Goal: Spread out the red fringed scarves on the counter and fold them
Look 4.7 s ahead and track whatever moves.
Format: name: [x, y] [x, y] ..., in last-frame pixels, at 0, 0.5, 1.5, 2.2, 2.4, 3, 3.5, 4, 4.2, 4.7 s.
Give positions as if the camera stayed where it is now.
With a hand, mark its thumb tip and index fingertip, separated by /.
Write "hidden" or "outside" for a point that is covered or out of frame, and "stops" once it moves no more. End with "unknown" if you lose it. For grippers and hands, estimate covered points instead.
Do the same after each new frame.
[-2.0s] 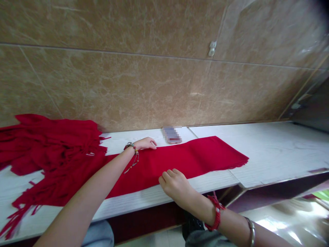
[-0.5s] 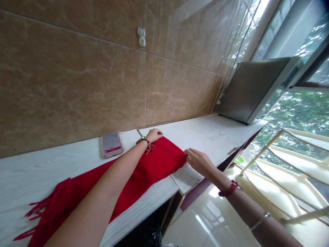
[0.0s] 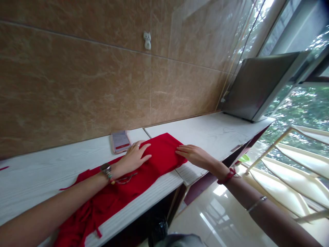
red fringed scarf: [140, 177] [129, 173] [106, 190] [80, 197] [74, 201] [86, 197] [89, 193] [96, 188] [95, 190] [103, 182]
left hand: [151, 154]/[151, 144] [120, 167]/[126, 159] [50, 212]/[74, 184] outside [24, 242]/[41, 231] [32, 234]/[38, 242] [48, 246]/[75, 231] [51, 224]/[65, 215] [50, 225]/[64, 219] [56, 227]/[64, 228]

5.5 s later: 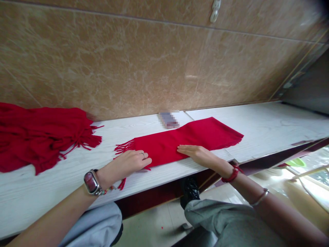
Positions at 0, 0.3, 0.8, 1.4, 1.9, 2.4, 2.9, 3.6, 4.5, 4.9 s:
left hand: [142, 163]/[147, 166] [139, 168]/[144, 169] [167, 165]/[169, 151] [145, 169]/[152, 156] [149, 166]/[147, 149] unknown
right hand: [187, 153]/[176, 151] [188, 153]/[176, 152] [186, 155]/[175, 153] [184, 159]/[174, 155] [167, 171]/[159, 152] [155, 163]/[148, 149] [149, 162]/[146, 149] [151, 161]/[147, 149] unknown

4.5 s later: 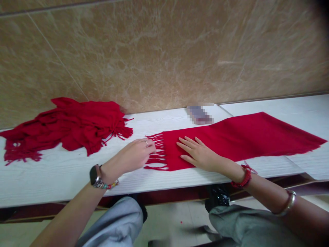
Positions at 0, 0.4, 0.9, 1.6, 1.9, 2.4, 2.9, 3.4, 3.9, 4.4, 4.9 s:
left hand: [146, 154]/[153, 157] [139, 154]/[141, 161] [143, 147]/[150, 151] [141, 145]/[147, 149] [141, 143]/[151, 143] [132, 141]/[140, 142] [133, 139]/[139, 141] [143, 138]/[150, 138] [152, 138]/[161, 135] [134, 134]/[137, 134] [145, 142]/[145, 133]

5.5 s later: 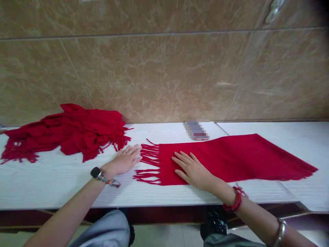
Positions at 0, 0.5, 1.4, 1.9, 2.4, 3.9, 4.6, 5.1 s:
red fringed scarf: [223, 159] [223, 159] [213, 157] [208, 156] [207, 155] [252, 152] [195, 165] [152, 157]
left hand: [140, 159]/[141, 149] [152, 150]/[156, 147] [173, 144]/[174, 143] [192, 142]/[190, 143] [190, 143]/[187, 143] [242, 131]/[237, 125] [197, 155]/[198, 144] [151, 153]/[151, 139]
right hand: [176, 170]/[171, 158] [175, 179]/[168, 171] [198, 177]/[192, 178] [209, 176]/[203, 174] [206, 174]/[206, 178] [299, 160]/[279, 146] [207, 150]/[197, 140] [164, 145]/[165, 136]

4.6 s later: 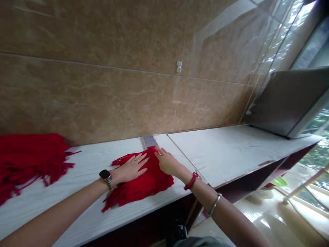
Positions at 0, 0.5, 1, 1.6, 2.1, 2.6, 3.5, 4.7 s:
red fringed scarf: [144, 180] [99, 184] [103, 184] [103, 184] [103, 184] [103, 184] [103, 184] [107, 177]
left hand: [147, 170]/[149, 159] [98, 179]/[101, 163] [103, 186]/[104, 165] [104, 174]/[102, 153] [100, 183]/[100, 163] [101, 188]/[103, 164] [103, 208]/[112, 169] [97, 202]/[115, 176]
right hand: [155, 163]/[148, 155] [114, 167]/[117, 157] [108, 170]/[113, 160] [120, 159]/[124, 147] [110, 172]/[115, 158] [113, 180]/[121, 160] [132, 165]/[133, 154] [134, 164]/[135, 165]

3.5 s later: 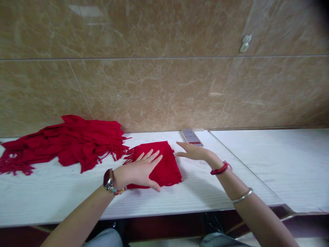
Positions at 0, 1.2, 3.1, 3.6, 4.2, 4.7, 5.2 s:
red fringed scarf: [153, 165] [153, 161] [150, 159] [154, 160] [158, 166] stops
left hand: [160, 189]/[161, 156] [151, 181]/[163, 163] [113, 154]/[133, 148] unknown
right hand: [177, 156]/[175, 145] [177, 155]/[176, 156] [202, 152]/[201, 155] [198, 156]/[194, 155] [215, 181]/[208, 184] [182, 168]/[182, 154] [182, 168]/[183, 152]

